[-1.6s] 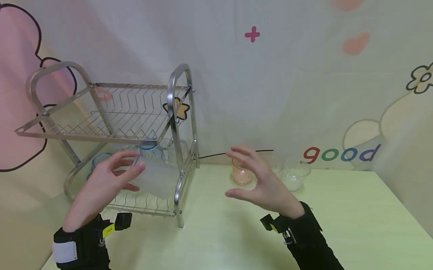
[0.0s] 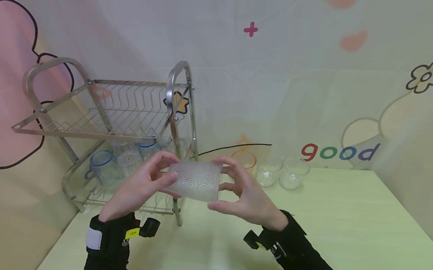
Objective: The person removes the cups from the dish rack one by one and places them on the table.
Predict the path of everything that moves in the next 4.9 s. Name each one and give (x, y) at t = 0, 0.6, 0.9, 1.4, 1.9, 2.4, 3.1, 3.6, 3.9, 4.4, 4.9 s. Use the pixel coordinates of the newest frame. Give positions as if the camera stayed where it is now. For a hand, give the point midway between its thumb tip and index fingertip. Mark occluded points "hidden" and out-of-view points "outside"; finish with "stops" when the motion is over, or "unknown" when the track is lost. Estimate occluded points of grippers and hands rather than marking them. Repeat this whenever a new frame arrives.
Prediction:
frosted textured glass: (195, 181) (211, 174) (224, 164) (245, 160) (250, 170) (249, 182) (242, 185) stops
clear faceted glass tumbler: (131, 166) (131, 166) (131, 166) (131, 166) (131, 166) (131, 166) (133, 171) (134, 171) (133, 171) (132, 175) (133, 175)
left hand: (185, 167) (196, 170) (192, 170) (150, 148) (143, 151) (143, 154) (147, 159) (149, 160) (150, 161) (148, 162) (145, 161)
right hand: (215, 179) (229, 170) (237, 163) (250, 157) (251, 165) (249, 173) (240, 175) (240, 174) (238, 174) (240, 169) (246, 166)

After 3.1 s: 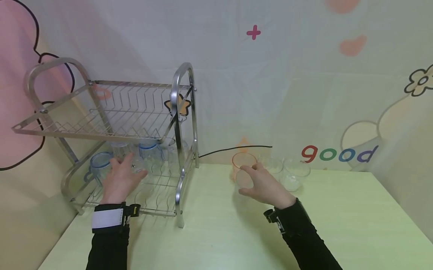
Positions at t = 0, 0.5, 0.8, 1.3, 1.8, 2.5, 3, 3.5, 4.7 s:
clear faceted glass tumbler: (137, 172) (138, 172) (137, 172) (137, 176) (138, 176) (146, 170) (159, 170) (161, 173) (213, 175)
left hand: (148, 160) (150, 162) (151, 162) (149, 164) (146, 162) (149, 156) (151, 156) (153, 157) (186, 166)
right hand: (242, 176) (242, 175) (240, 175) (241, 170) (248, 167) (248, 161) (247, 161) (239, 164) (222, 177)

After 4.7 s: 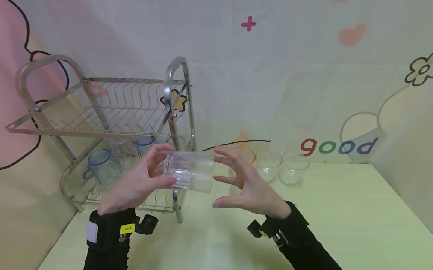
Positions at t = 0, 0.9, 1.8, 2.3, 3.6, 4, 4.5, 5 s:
clear faceted glass tumbler: (189, 172) (214, 171) (221, 168) (236, 162) (275, 160) (280, 168) (279, 178) (276, 182)
blue glass mug: (105, 167) (105, 167) (105, 167) (105, 167) (105, 167) (105, 167) (114, 169) (113, 169)
left hand: (182, 162) (205, 164) (205, 160) (181, 161) (127, 155) (129, 156) (126, 158) (123, 158)
right hand: (217, 173) (225, 168) (228, 166) (242, 159) (272, 152) (274, 158) (274, 168) (270, 173)

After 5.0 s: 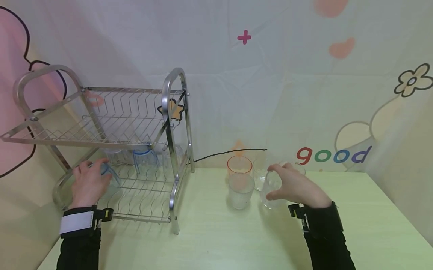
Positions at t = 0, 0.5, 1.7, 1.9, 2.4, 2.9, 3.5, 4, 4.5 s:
clear faceted glass tumbler: (273, 191) (266, 192) (263, 193) (263, 193) (264, 193) (266, 193) (271, 192) stops
blue glass mug: (110, 178) (109, 177) (110, 176) (111, 177) (112, 177) (114, 177) (123, 172) (143, 171) (150, 174)
left hand: (119, 166) (118, 164) (118, 164) (120, 164) (121, 165) (122, 164) (129, 159) (142, 158) (144, 162)
right hand: (266, 181) (260, 184) (255, 184) (254, 184) (255, 185) (256, 182) (256, 173) (250, 168) (241, 171)

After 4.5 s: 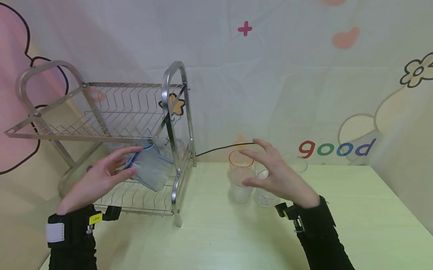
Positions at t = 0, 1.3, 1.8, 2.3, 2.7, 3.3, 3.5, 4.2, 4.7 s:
blue glass mug: (150, 168) (184, 169) (201, 167) (207, 170) (211, 172) (217, 172) (228, 164) (254, 153) (269, 152)
left hand: (146, 157) (175, 157) (190, 156) (196, 158) (200, 159) (202, 162) (196, 162) (179, 162) (175, 161)
right hand: (242, 166) (219, 175) (218, 173) (221, 174) (223, 174) (229, 171) (238, 165) (262, 154) (275, 152)

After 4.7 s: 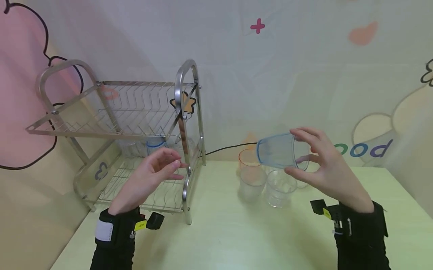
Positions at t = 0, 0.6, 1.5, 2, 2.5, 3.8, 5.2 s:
blue glass mug: (281, 151) (309, 165) (322, 183) (317, 189) (315, 190) (319, 187) (319, 187)
clear drinking glass: (185, 151) (185, 151) (185, 151) (187, 152) (188, 153) (180, 153) (167, 158)
left hand: (186, 160) (180, 153) (186, 142) (195, 143) (198, 145) (189, 143) (175, 149)
right hand: (288, 152) (304, 164) (313, 181) (307, 184) (303, 184) (297, 177) (274, 168)

